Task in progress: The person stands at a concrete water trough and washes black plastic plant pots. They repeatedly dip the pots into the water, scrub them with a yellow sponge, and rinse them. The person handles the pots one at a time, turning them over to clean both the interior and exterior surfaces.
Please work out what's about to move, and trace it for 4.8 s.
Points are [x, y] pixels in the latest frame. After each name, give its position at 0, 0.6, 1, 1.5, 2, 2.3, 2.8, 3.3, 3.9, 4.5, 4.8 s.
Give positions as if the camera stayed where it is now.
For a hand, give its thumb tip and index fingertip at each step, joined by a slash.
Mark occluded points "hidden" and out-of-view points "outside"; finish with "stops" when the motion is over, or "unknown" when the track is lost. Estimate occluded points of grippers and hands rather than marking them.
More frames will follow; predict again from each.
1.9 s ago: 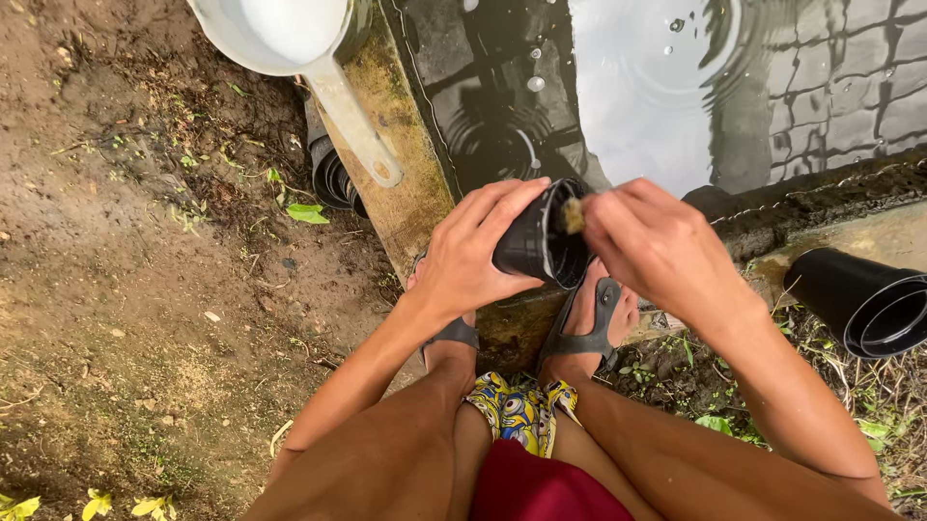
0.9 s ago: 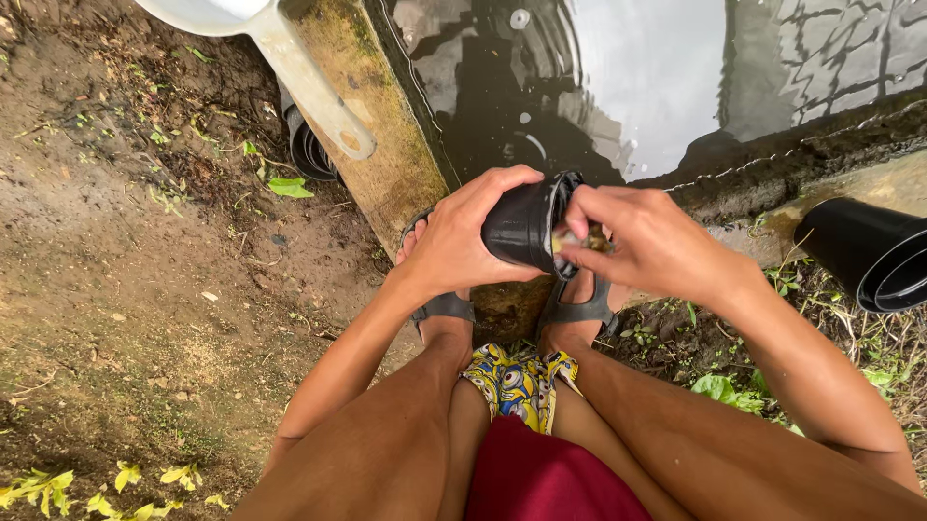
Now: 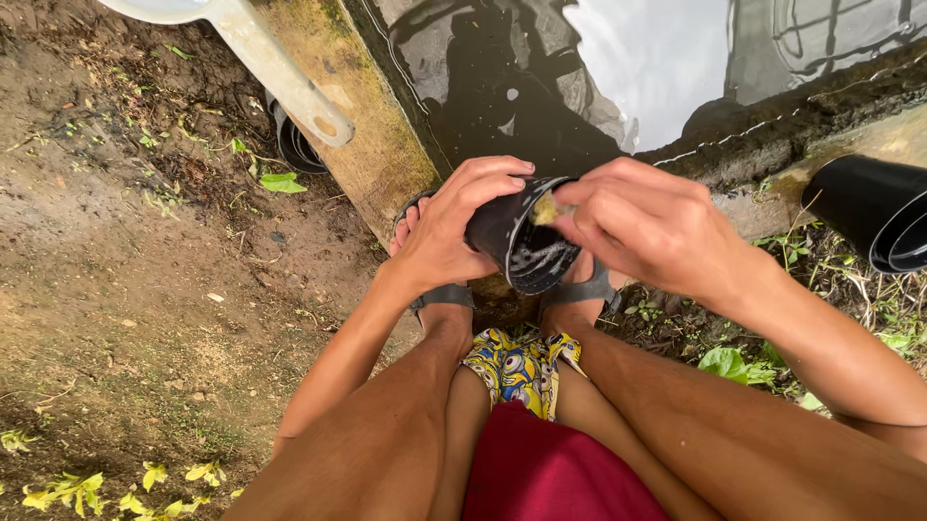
black plastic plant pot: [524, 234] [516, 219] [516, 223] [512, 206] [508, 245] [512, 243] [495, 249] [512, 204] [499, 203] [480, 203] [496, 200]
yellow sponge: [547, 211] [539, 220] [536, 272] [558, 169] [543, 204] [533, 226] hidden hidden hidden [499, 193] hidden
left hand: [525, 250]/[522, 182] [509, 223]/[499, 190] [503, 212]/[515, 197] [529, 270]/[488, 158] [489, 301]/[525, 204] [482, 291]/[520, 200] [462, 248]/[512, 218] [482, 153]/[526, 164] [468, 170]/[513, 176] [445, 197]/[493, 158] [472, 225]/[496, 153]
right hand: [563, 232]/[584, 224] [536, 233]/[572, 236] [534, 260]/[543, 252] [578, 188]/[611, 189] [560, 246]/[546, 238] [573, 238]/[574, 227] [545, 265]/[527, 236] [556, 209]/[547, 202] [551, 230]/[544, 219] [529, 218]/[525, 208] [516, 237]/[528, 234]

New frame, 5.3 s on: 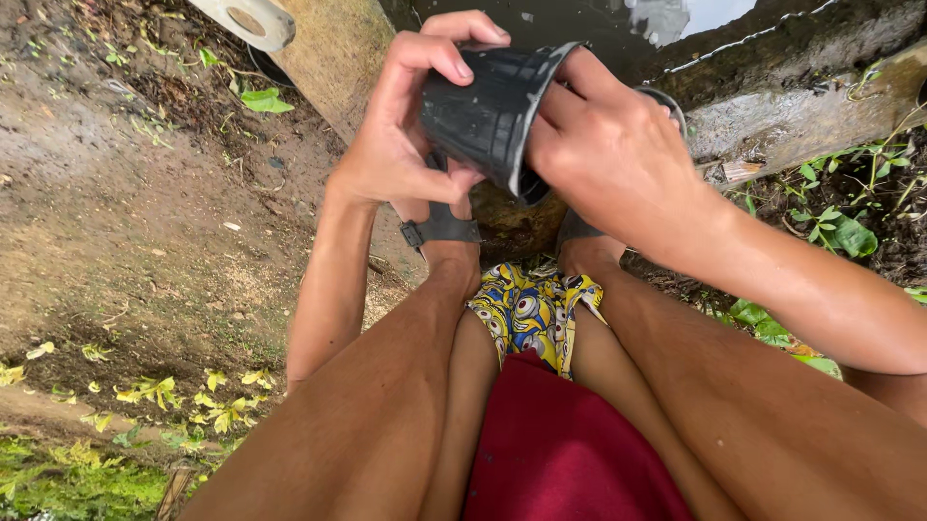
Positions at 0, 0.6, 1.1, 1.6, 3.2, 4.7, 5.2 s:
black plastic plant pot: [495, 116] [480, 132] [444, 166] [474, 151] [480, 104] [496, 81] [529, 95]
yellow sponge: hidden hidden [473, 175] [503, 180] [501, 143] hidden hidden
left hand: [484, 176]/[453, 87] [474, 185]/[437, 116] [435, 219]/[382, 143] [475, 198]/[428, 142] [483, 104]/[430, 94] [522, 138]/[449, 14] [542, 172]/[459, 24]
right hand: [559, 151]/[543, 126] [534, 170]/[516, 143] [498, 187]/[532, 191] [476, 192]/[461, 162] [474, 144]/[470, 120] unknown

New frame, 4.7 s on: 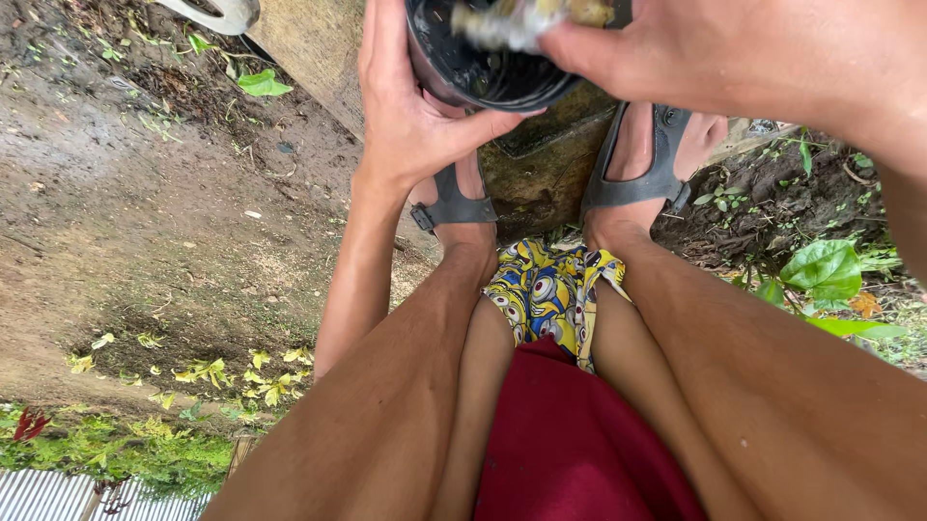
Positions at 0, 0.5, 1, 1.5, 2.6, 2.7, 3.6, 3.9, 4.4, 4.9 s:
black plastic plant pot: [490, 46] [529, 58] [520, 56] [683, 154] outside outside outside outside outside outside
yellow sponge: hidden hidden hidden [447, 20] [337, 8] stops
left hand: [526, 108]/outside [551, 146]/outside [527, 104]/outside [642, 174]/[616, 51] outside outside outside outside [564, 36]/outside outside

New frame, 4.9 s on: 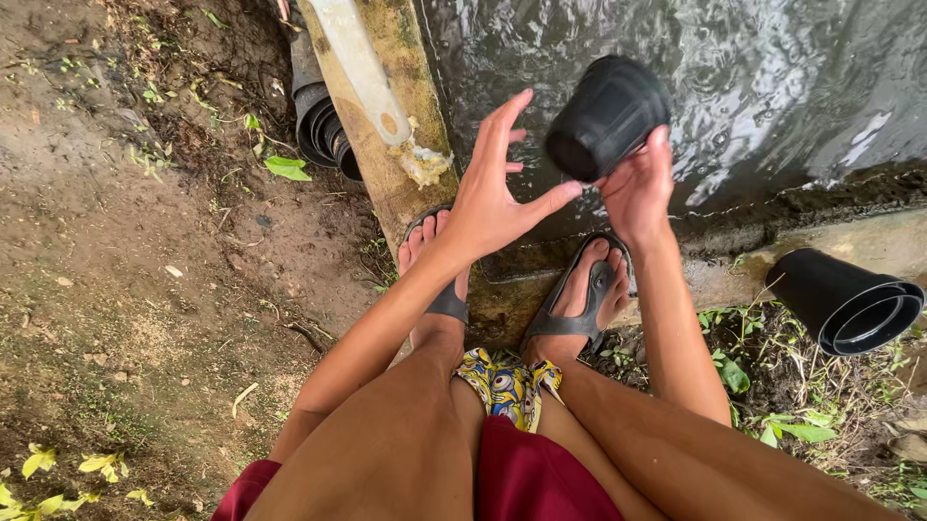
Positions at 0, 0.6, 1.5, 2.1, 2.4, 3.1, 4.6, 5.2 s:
black plastic plant pot: [607, 117] [537, 172] [533, 196] [449, 172] [446, 174] [453, 179] [463, 186] [470, 183]
yellow sponge: [423, 162] [423, 162] [498, 170] [551, 176] [549, 198] hidden [697, 62] [668, 69]
left hand: [570, 198]/[525, 98] [541, 225]/[499, 122] [530, 224]/[496, 178] [484, 201]/[386, 140] [479, 206]/[381, 141] [486, 213]/[391, 147] [487, 223]/[408, 144] [488, 220]/[415, 144]
right hand: [641, 133]/[618, 127] [587, 170]/[648, 114] [480, 209]/[481, 164] [571, 167]/[557, 153] [557, 200]/[555, 179] [667, 81]/[681, 45] [678, 75]/[688, 57] [650, 79]/[657, 74]

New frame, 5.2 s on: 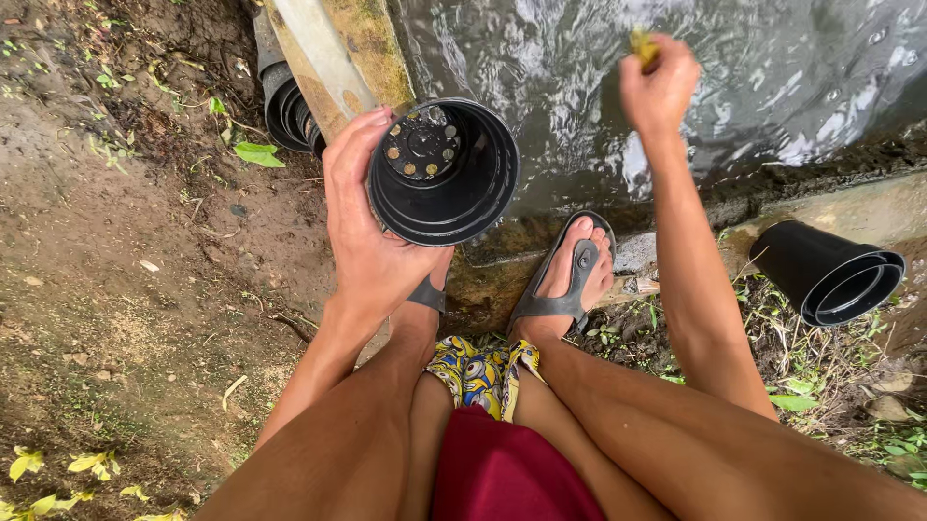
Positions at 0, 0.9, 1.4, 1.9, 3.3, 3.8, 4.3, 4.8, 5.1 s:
black plastic plant pot: [440, 169] [440, 156] [419, 165] [396, 169] [401, 160] [412, 157] [409, 146] [383, 142] [373, 132]
yellow sponge: [645, 51] [549, 117] [539, 80] [591, 56] outside outside outside outside outside
left hand: [462, 207]/[380, 129] [461, 199]/[379, 119] [449, 204]/[348, 127] [417, 214]/[313, 132] [421, 210]/[333, 114] [439, 207]/[351, 104] [435, 192]/[347, 96] [415, 203]/[316, 104] [411, 189]/[301, 97]
right hand: [627, 61]/[634, 55] [569, 142]/[564, 114] [549, 68]/[546, 44] [605, 11]/outside outside outside outside outside outside

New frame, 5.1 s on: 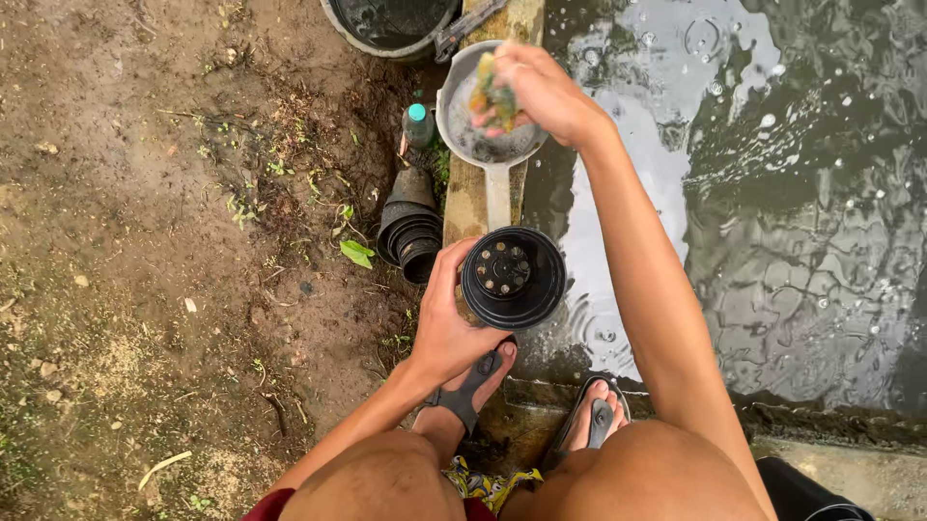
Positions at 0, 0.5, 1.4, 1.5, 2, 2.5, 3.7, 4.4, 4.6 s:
black plastic plant pot: [511, 276] [501, 262] [581, 277] [605, 295] [647, 322] [614, 315] [605, 308] [603, 316] [602, 324]
yellow sponge: [494, 95] [562, 153] [671, 246] [696, 296] [717, 374] [633, 326] hidden hidden hidden
left hand: [517, 321]/[479, 242] [514, 302]/[464, 231] [582, 317]/[564, 224] [607, 326]/[601, 241] [640, 359]/[658, 287] [611, 351]/[617, 277] [595, 335]/[614, 278] [588, 343]/[620, 285] [588, 349]/[622, 292]
right hand: [497, 63]/[487, 80] [448, 76]/[475, 113] [689, 242]/[684, 220] [716, 292]/[709, 268] [706, 385]/[731, 355] [631, 335]/[644, 318] [600, 321]/[597, 313] [594, 316]/[591, 312] [594, 331]/[584, 325]

